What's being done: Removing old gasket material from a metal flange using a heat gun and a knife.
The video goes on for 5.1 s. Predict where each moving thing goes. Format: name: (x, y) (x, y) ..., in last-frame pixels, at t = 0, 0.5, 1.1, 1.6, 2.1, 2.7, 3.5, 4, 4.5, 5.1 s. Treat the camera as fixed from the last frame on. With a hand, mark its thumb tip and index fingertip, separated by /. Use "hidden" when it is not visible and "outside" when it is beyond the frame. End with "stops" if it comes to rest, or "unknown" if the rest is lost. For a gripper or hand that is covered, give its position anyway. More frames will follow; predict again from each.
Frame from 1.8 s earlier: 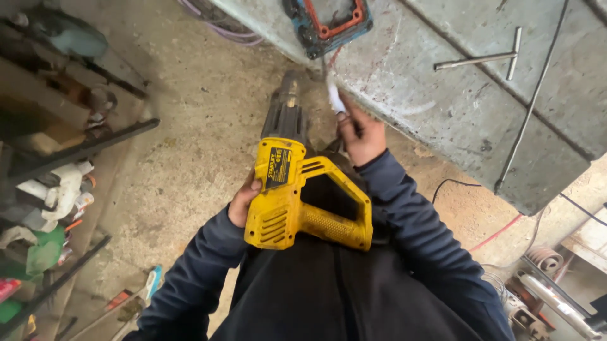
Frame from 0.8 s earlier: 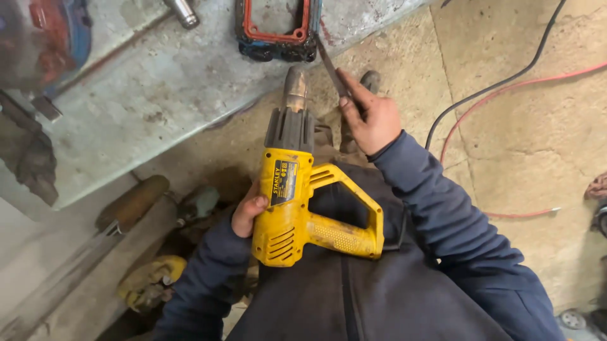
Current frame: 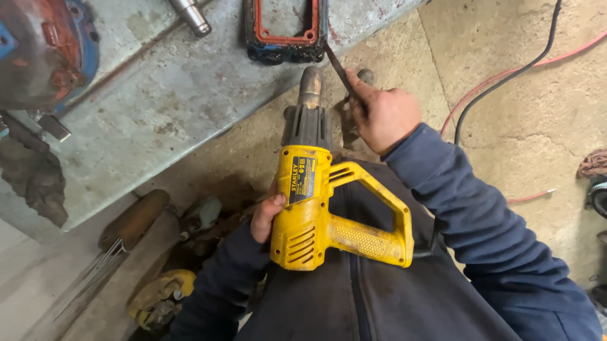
yellow Stanley heat gun: (303, 185) (301, 190) (294, 191) (315, 183) (331, 186) (326, 191) (308, 197) (304, 196) (308, 191) (311, 191)
thin steel knife: (346, 81) (339, 84) (409, 44) (484, 36) (509, 9) outside (310, 64) (316, 47) (308, 45) (308, 50)
left hand: (285, 200)/(303, 176) (280, 205)/(300, 179) (277, 208)/(299, 192) (299, 197)/(309, 174) (319, 203)/(329, 180) (313, 210)/(327, 194) (295, 215)/(304, 181) (292, 214)/(303, 179) (295, 210)/(300, 174) (298, 205)/(312, 176)
right hand: (355, 101)/(346, 67) (346, 104)/(346, 77) (401, 70)/(399, 51) (512, 14)/(500, 7) outside outside (319, 64)/(341, 59) (324, 48)/(347, 41) (320, 42)/(344, 36) (318, 52)/(342, 44)

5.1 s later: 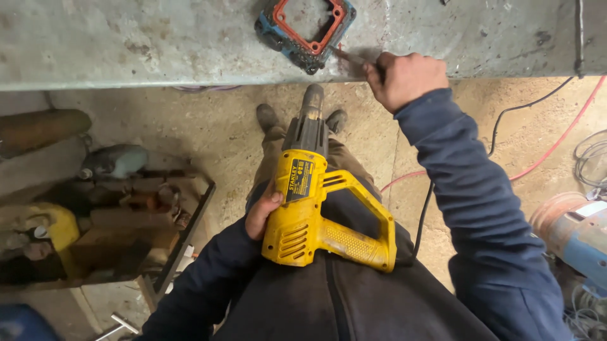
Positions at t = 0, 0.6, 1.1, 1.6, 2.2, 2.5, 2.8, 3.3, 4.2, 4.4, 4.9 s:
yellow Stanley heat gun: (298, 187) (297, 186) (295, 187) (293, 188) (295, 187) (290, 191) (286, 195) (293, 194) (295, 198) (301, 198) (304, 198)
thin steel knife: (358, 61) (361, 70) (357, 77) (362, 69) (357, 73) (358, 77) (357, 82) (358, 84) (361, 104) (369, 95) (369, 91)
left hand: (282, 194)/(302, 173) (280, 194)/(299, 176) (277, 193)/(297, 174) (275, 194)/(293, 173) (277, 196)/(295, 171) (272, 201)/(288, 176) (266, 204)/(279, 178) (275, 202)/(285, 164) (278, 206)/(288, 169) (284, 204)/(300, 171) (286, 205)/(305, 167)
right hand: (367, 67)/(386, 72) (367, 80)/(384, 85) (367, 83)/(385, 90) (366, 77)/(382, 86) (360, 84)/(376, 92) (360, 90)/(374, 99) (357, 94)/(354, 99) (357, 92)/(353, 93) (370, 111)/(368, 100) (374, 101)/(377, 99) (373, 99)/(379, 104)

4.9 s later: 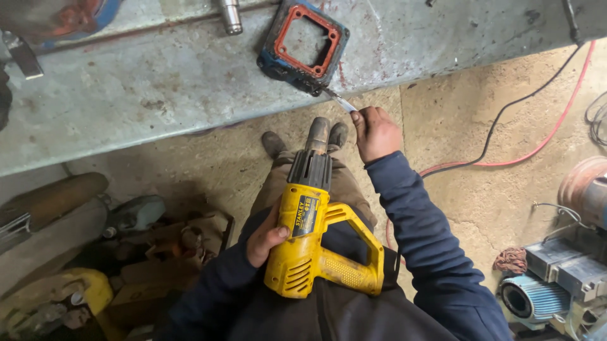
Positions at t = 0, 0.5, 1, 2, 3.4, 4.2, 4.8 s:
yellow Stanley heat gun: (303, 222) (304, 221) (302, 217) (379, 219) (316, 216) (327, 218) (333, 215)
thin steel knife: (349, 107) (349, 103) (376, 83) (458, 137) (375, 87) (364, 79) (359, 98)
left hand: (285, 233)/(300, 191) (286, 232)/(300, 190) (286, 229)/(299, 193) (371, 225)/(373, 206) (300, 228)/(317, 210) (311, 231)/(325, 210) (312, 233)/(333, 212)
right hand: (355, 114)/(361, 117) (355, 110)/(360, 113) (383, 93)/(381, 102) (460, 138)/(443, 150) (382, 90)/(395, 95) (370, 83)/(385, 84) (368, 103)/(380, 98)

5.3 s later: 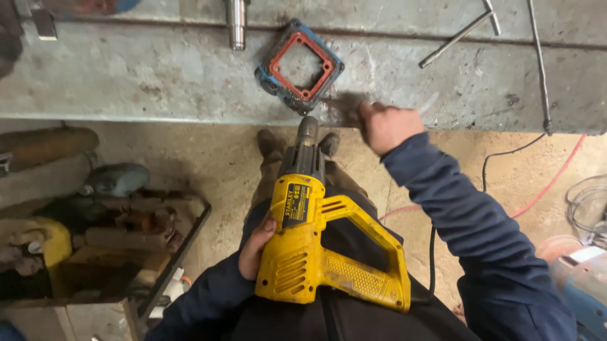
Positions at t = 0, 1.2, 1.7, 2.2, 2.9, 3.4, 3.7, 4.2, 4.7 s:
yellow Stanley heat gun: (297, 212) (291, 214) (285, 219) (285, 219) (280, 206) (257, 227) (256, 225) stops
thin steel knife: (345, 107) (336, 113) (335, 119) (338, 122) (347, 128) (333, 118) (331, 116) (326, 116) (329, 123)
left hand: (274, 225)/(299, 208) (269, 225)/(292, 203) (262, 229)/(283, 211) (261, 229)/(284, 210) (259, 212)/(285, 211) (233, 239)/(248, 189) (233, 239)/(247, 186) (237, 233)/(253, 183) (236, 233)/(248, 185)
right hand: (357, 115)/(366, 113) (343, 118)/(352, 119) (342, 126)/(353, 129) (344, 129)/(353, 131) (353, 139)/(354, 136) (327, 128)/(325, 126) (326, 126)/(326, 124) (320, 123)/(320, 122) (324, 131)/(323, 128)

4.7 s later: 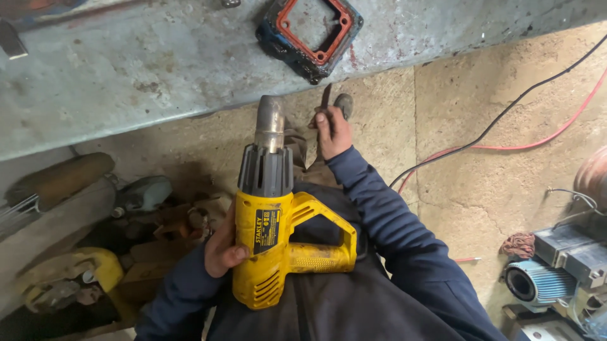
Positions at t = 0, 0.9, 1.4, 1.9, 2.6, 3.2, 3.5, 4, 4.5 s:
yellow Stanley heat gun: (264, 231) (264, 231) (262, 229) (260, 227) (259, 224) (262, 225) (267, 220) (278, 203) (278, 206)
thin steel knife: (324, 104) (329, 108) (339, 111) (345, 108) (335, 108) (336, 114) (337, 112) (338, 114) (336, 122)
left hand: (244, 252)/(249, 192) (246, 250)/(250, 191) (241, 252)/(252, 190) (240, 250)/(252, 188) (240, 247)/(249, 188) (240, 247)/(250, 187) (245, 237)/(262, 194) (257, 216)/(271, 197) (255, 215)/(275, 198)
right hand: (320, 114)/(318, 110) (332, 119)/(333, 111) (342, 118)/(346, 118) (349, 114)/(353, 118) (339, 115)/(346, 116) (339, 121)/(346, 124) (340, 117)/(346, 120) (339, 121)/(346, 125) (338, 129)/(344, 131)

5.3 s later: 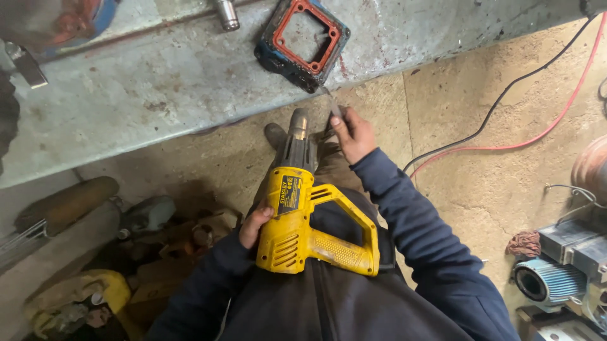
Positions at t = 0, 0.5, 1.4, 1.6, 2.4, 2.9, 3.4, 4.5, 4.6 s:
yellow Stanley heat gun: (289, 199) (276, 207) (279, 207) (277, 207) (277, 204) (278, 202) (283, 202) stops
thin steel knife: (336, 111) (315, 98) (327, 98) (326, 100) (340, 97) (344, 81) (339, 94) (336, 85) (334, 93)
left hand: (269, 210)/(284, 197) (258, 223)/(269, 196) (259, 221)/(273, 192) (258, 220)/(270, 189) (260, 219)/(278, 191) (261, 214)/(273, 189) (264, 214)/(285, 191) (264, 213)/(289, 197) (267, 215)/(288, 198)
right hand: (334, 119)/(338, 121) (314, 107)/(313, 113) (328, 109)/(325, 119) (329, 109)/(327, 121) (340, 105)/(346, 110) (346, 87)/(359, 95) (342, 101)/(350, 104) (344, 90)/(348, 87) (345, 99)/(347, 93)

